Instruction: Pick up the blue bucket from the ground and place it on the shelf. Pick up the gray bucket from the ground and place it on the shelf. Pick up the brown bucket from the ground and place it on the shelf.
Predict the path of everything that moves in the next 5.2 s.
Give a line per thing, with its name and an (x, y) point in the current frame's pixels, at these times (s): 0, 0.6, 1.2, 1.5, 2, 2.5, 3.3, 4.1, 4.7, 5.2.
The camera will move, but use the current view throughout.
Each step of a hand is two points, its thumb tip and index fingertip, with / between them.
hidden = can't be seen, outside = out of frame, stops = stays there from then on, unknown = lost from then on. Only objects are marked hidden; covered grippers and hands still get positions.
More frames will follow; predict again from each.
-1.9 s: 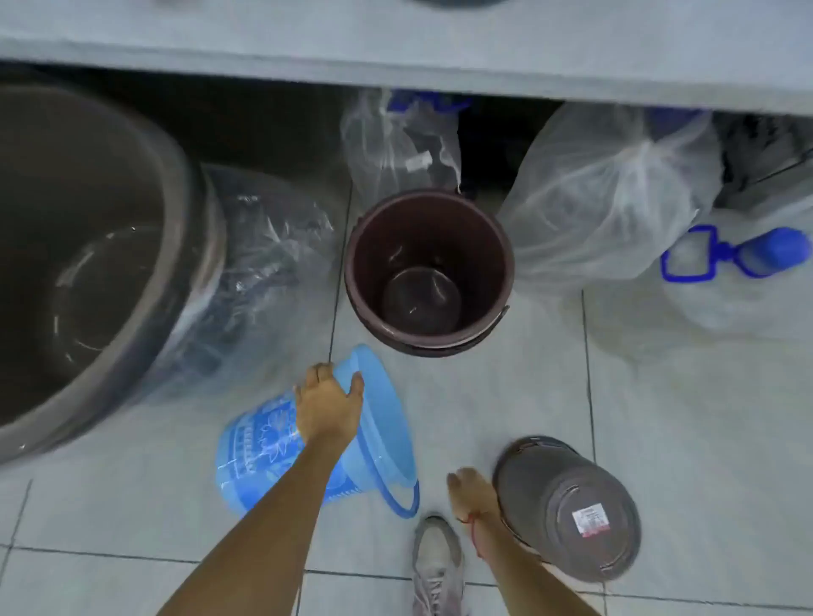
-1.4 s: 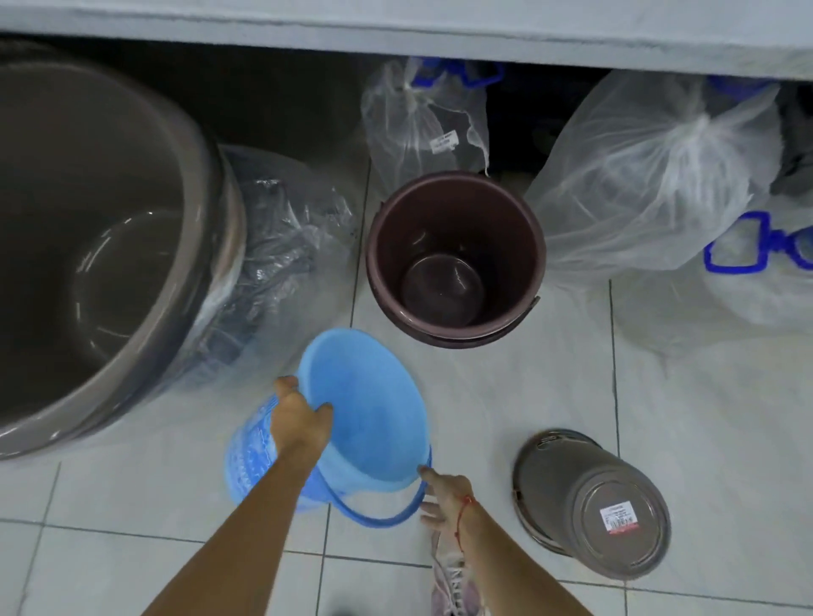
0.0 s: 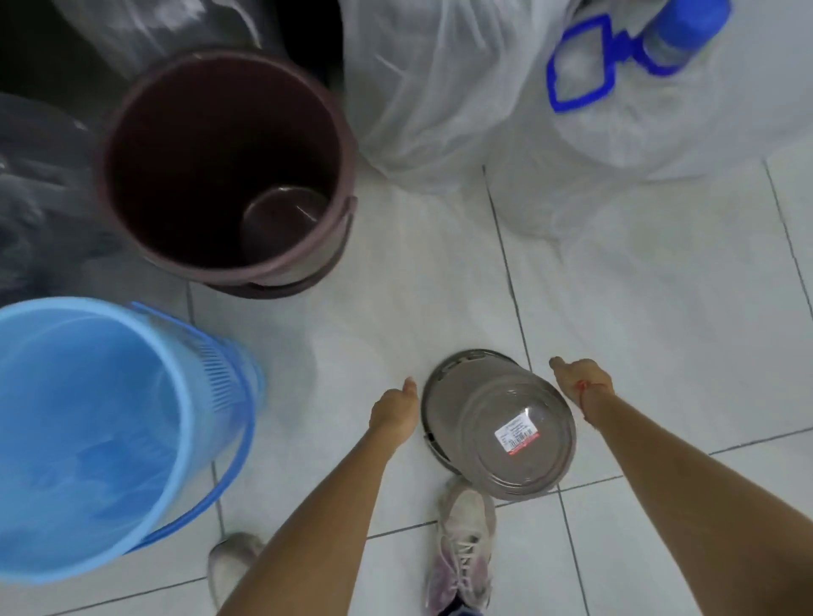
small gray bucket: (498, 425) (496, 404) (498, 334) (510, 339) (496, 327) stops
dark brown bucket: (231, 174) (231, 174) (231, 174) (231, 174) (231, 174) (247, 178) hidden hidden hidden hidden
left hand: (408, 378)/(406, 402) (413, 308)/(422, 378) (440, 349)/(430, 340) (435, 338)/(419, 340) (132, 221)/(83, 243) (141, 242)/(134, 218) unknown
right hand: (555, 360)/(561, 380) (541, 388)/(567, 360) (554, 350)/(558, 335) (552, 336)/(594, 317) (332, 194)/(357, 204) (329, 211)/(351, 176) unknown

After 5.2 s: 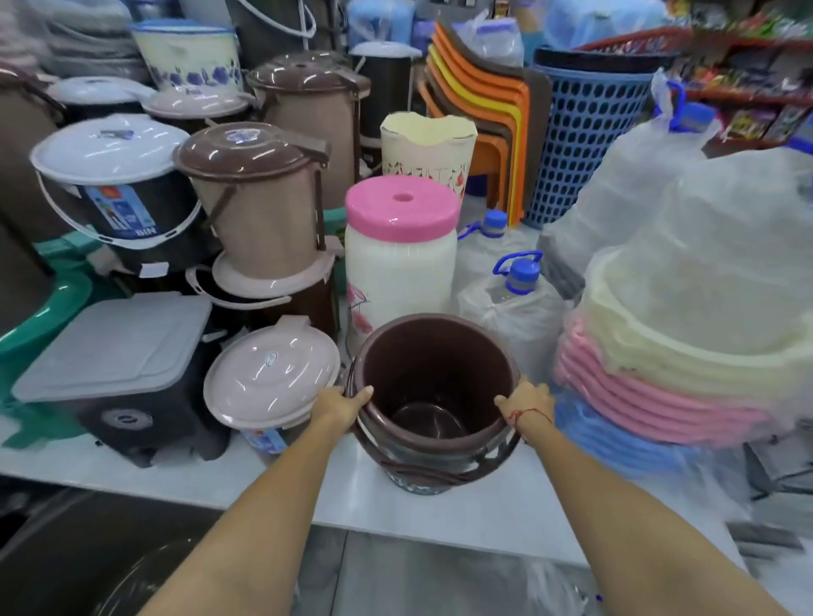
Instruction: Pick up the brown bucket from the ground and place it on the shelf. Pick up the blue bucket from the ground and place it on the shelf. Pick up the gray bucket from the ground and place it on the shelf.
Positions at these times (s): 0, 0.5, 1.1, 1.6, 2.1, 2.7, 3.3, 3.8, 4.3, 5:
blue plastic bucket: outside outside outside outside outside (401, 441) (445, 348) (439, 378) (424, 394) (424, 394)
dark brown bucket: (433, 391) (450, 469) stops
left hand: (375, 388)/(358, 404) (309, 558)/(315, 587) outside outside outside (221, 281)/(232, 290) (361, 312)/(356, 324) (362, 357)/(363, 362) (331, 519)/(336, 538) outside
right hand: (499, 396)/(524, 388) (487, 549)/(494, 544) outside outside outside (603, 329)/(656, 343) (514, 335)/(531, 339) (508, 376)/(517, 371) (527, 542)/(522, 539) outside

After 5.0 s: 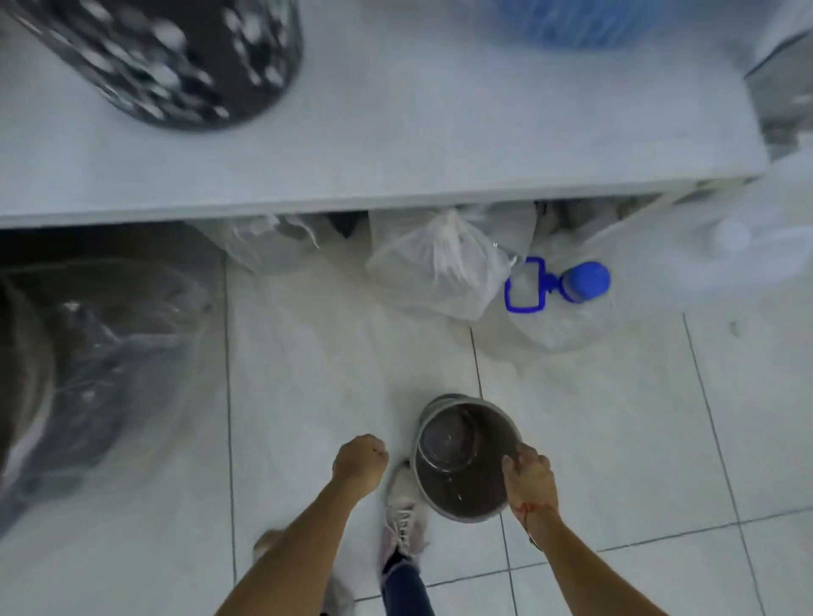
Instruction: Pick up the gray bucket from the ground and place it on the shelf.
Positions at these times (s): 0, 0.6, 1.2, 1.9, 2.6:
small gray bucket: (464, 457) (452, 456) (316, 443) hidden outside
left hand: (380, 455)/(386, 458) (406, 461)/(400, 439) outside unknown
right hand: (507, 459)/(515, 449) (503, 449)/(507, 427) (501, 612)/(495, 453) unknown

